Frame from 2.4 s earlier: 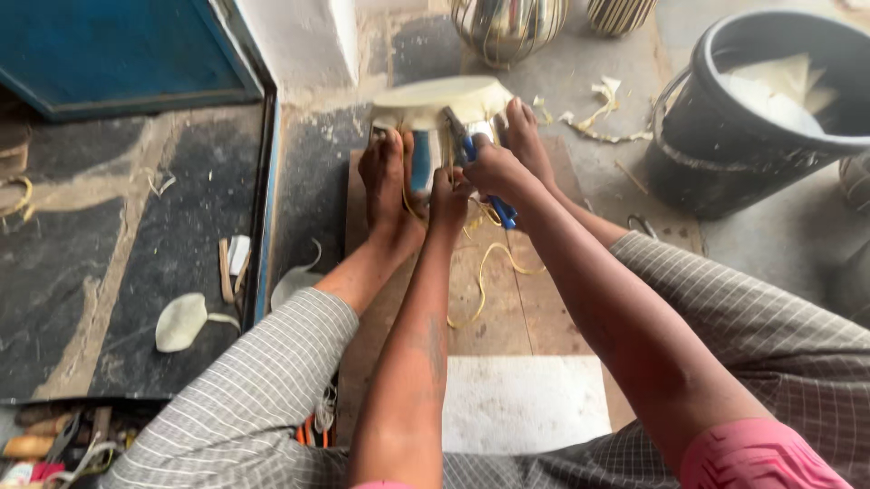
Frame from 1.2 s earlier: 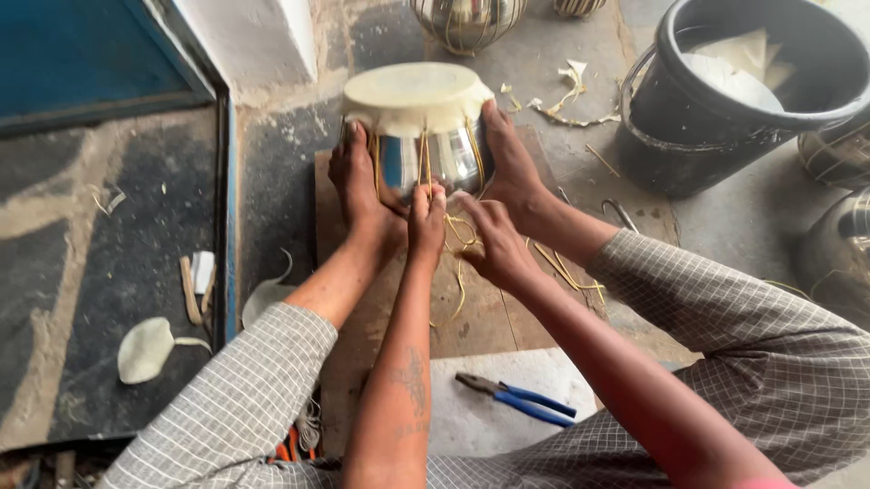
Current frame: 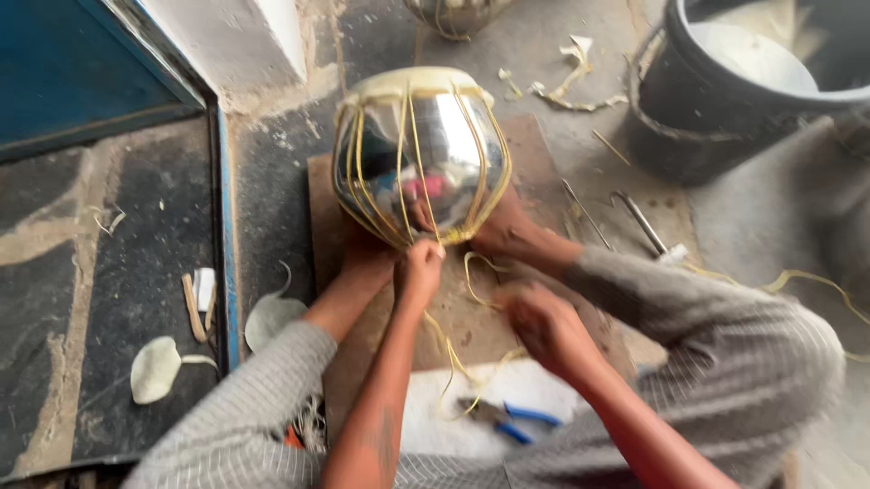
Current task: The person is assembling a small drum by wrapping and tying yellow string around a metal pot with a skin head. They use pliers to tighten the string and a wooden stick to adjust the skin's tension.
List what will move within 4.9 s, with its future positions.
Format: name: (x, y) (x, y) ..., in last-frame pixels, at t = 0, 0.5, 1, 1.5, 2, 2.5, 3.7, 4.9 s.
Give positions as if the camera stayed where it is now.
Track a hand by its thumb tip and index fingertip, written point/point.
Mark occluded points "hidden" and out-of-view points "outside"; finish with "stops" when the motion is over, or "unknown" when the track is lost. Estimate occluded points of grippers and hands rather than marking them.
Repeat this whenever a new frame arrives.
metal pot drum with skin head: (421, 156) (419, 141) (421, 136) (420, 135) (413, 135) (406, 138) (435, 130) (445, 148)
yellow string: (446, 340) (411, 311) (431, 227) (425, 276) (433, 289) (444, 278) (431, 302) (458, 273)
left hand: (441, 251)/(439, 253) (402, 276)/(404, 264) (425, 238)/(416, 216) (419, 235)/(411, 238) (424, 257)/(422, 258) (420, 265)/(422, 252) (420, 220)/(414, 224) (441, 100)/(412, 68)
right hand: (519, 332)/(496, 309) (429, 242)/(422, 229) (429, 231)/(443, 217) (428, 233)/(441, 218) (428, 230)/(433, 212) (430, 240)/(424, 230) (439, 232)/(443, 221) (452, 295)/(465, 267)

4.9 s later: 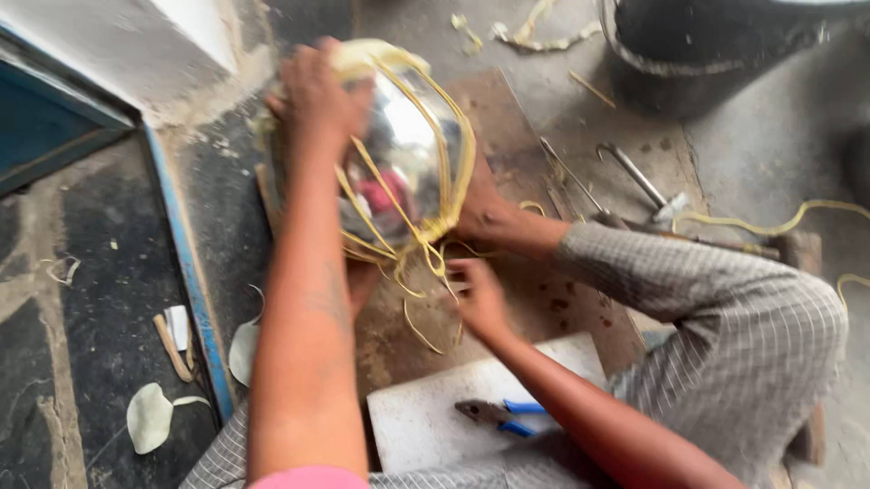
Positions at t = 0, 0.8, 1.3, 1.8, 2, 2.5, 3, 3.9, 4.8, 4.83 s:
metal pot drum with skin head: (381, 149) (387, 158) (360, 177) stops
yellow string: (435, 269) (410, 342) (430, 391) (370, 352) (344, 350) (344, 349) (334, 365) (378, 365) (501, 322) (479, 373)
left hand: (374, 75)/(329, 38) (417, 179)/(355, 127) (376, 197)/(323, 162) (380, 186)/(345, 165) (378, 188)/(351, 168) (366, 193)/(352, 177) (402, 290)/(404, 274) (405, 373)/(414, 372) (475, 417)/(482, 407) (470, 415)/(477, 407)
right hand: (433, 295)/(442, 261) (437, 205)/(417, 166) (740, 430)/(720, 410) (552, 371)/(554, 359) (503, 393)/(503, 379) (450, 400)/(471, 396) (500, 358)/(515, 366) (498, 204)/(473, 194) (496, 288)/(480, 252) (461, 275)/(452, 239)

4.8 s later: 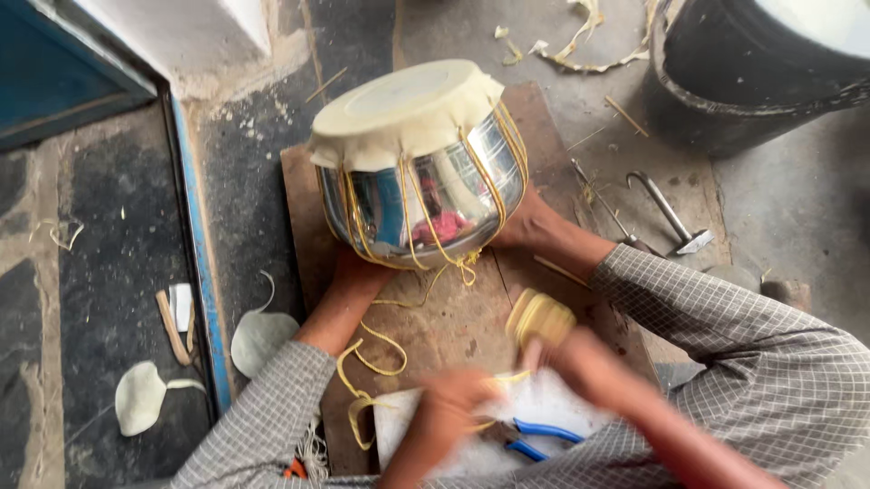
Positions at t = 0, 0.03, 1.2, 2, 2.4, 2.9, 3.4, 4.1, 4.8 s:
yellow string: (537, 323) (509, 372) (615, 300) (521, 309) (513, 315) (485, 350) (429, 355) (490, 386) (549, 459)
left hand: (492, 417)/(501, 408) (487, 415)/(495, 407) (519, 445)/(530, 447) (487, 386)/(480, 380) (473, 374)/(454, 361) (491, 379)/(476, 374) (420, 371)/(414, 364) (523, 476)/(513, 392) (473, 350)/(465, 343)
right hand: (548, 286)/(534, 249) (509, 271)/(503, 234) (523, 361)/(508, 369) (494, 377)/(488, 390) (535, 327)/(506, 330) (489, 361)/(454, 352) (519, 429)/(497, 391) (511, 439)/(481, 430) (508, 298)/(480, 303)

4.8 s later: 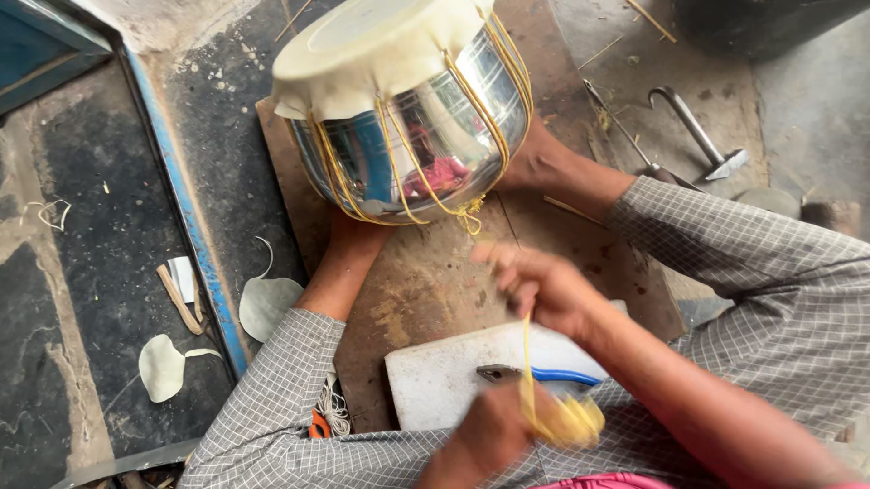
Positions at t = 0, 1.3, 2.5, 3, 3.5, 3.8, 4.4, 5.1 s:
yellow string: (564, 418) (484, 256) (545, 390) (484, 208) (483, 239) (474, 261) (499, 335) (455, 242)
left hand: (480, 313)/(474, 305) (474, 261)/(471, 269) (544, 409)/(525, 378) (484, 219)/(476, 212) (474, 245)/(476, 226) (461, 247)/(471, 253) (490, 343)/(491, 300) (462, 261)/(455, 261)
right hand: (513, 258)/(483, 264) (482, 234)/(487, 226) (487, 287)/(475, 280) (496, 258)/(494, 256) (496, 252)/(488, 236) (492, 230)/(494, 220) (503, 339)/(510, 318) (492, 252)/(482, 252)

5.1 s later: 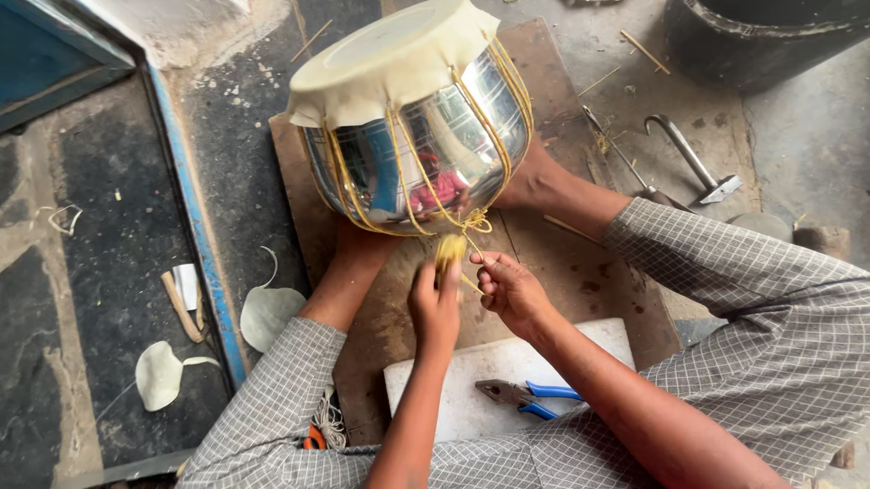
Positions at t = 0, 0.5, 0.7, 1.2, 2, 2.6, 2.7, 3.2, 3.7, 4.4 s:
yellow string: (451, 253) (480, 231) (476, 229) (476, 241) (468, 256) (467, 253) (467, 257) (467, 267) (490, 316) (420, 319)
left hand: (458, 271)/(451, 271) (470, 256)/(471, 229) (467, 248)/(466, 229) (468, 252)/(469, 237) (466, 261)/(461, 243) (453, 254)/(460, 245) (452, 254)/(460, 247) (457, 258)/(450, 245) (439, 265)/(419, 235) (367, 207)/(339, 176)
right hand: (488, 263)/(477, 262) (488, 268)/(486, 256) (491, 265)/(481, 248) (488, 240)/(482, 225) (487, 258)/(485, 250) (481, 245)/(483, 227) (478, 244)/(481, 225) (483, 255)/(484, 255) (497, 310)/(500, 308) (490, 185)/(479, 155)

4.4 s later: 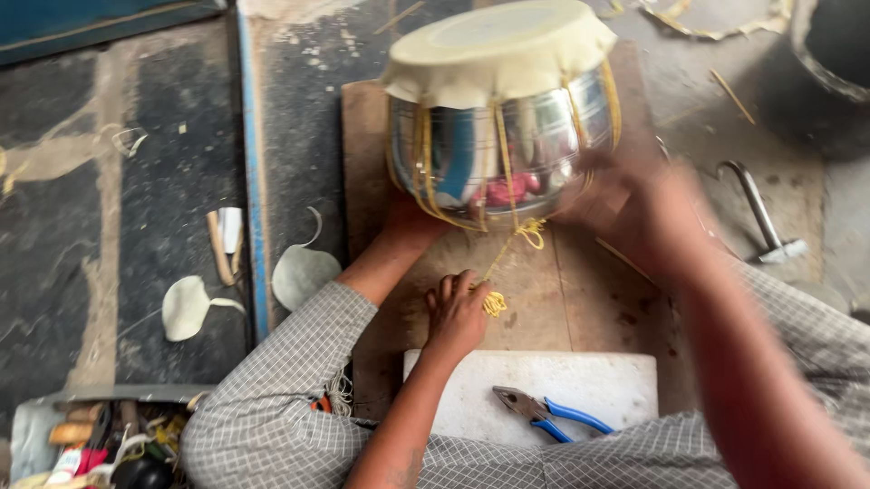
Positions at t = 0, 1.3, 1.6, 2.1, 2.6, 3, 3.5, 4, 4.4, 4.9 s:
metal pot drum with skin head: (502, 111) (503, 147) (494, 133) (492, 143) (497, 122) (505, 128) (514, 141) (499, 128) (498, 120) (500, 118)
blue-handled pliers: (546, 413) (513, 399) (611, 429) (681, 431) (742, 434) (786, 435) stops
yellow string: (493, 303) (474, 276) stops
pointed wooden stick: hidden hidden hidden hidden (676, 245) (676, 245) (677, 246) (678, 248) (601, 257) (605, 263)
left hand: (456, 185)/(435, 150) (456, 253)/(430, 215) (517, 239)/(492, 158) (513, 210)/(491, 154) (507, 207)/(491, 155) (494, 238)/(485, 175) (502, 248)/(480, 159) (535, 217)/(509, 148) (532, 209)/(516, 160) (534, 211)/(517, 162)
right hand: (578, 188)/(571, 157) (533, 421)/(525, 391) (590, 403)/(596, 345) (649, 286)/(654, 240) (637, 305)/(629, 265) (702, 258)/(705, 245) (795, 272)/(797, 264) (625, 220)/(629, 208) (555, 222)/(572, 214) (552, 224)/(566, 221)

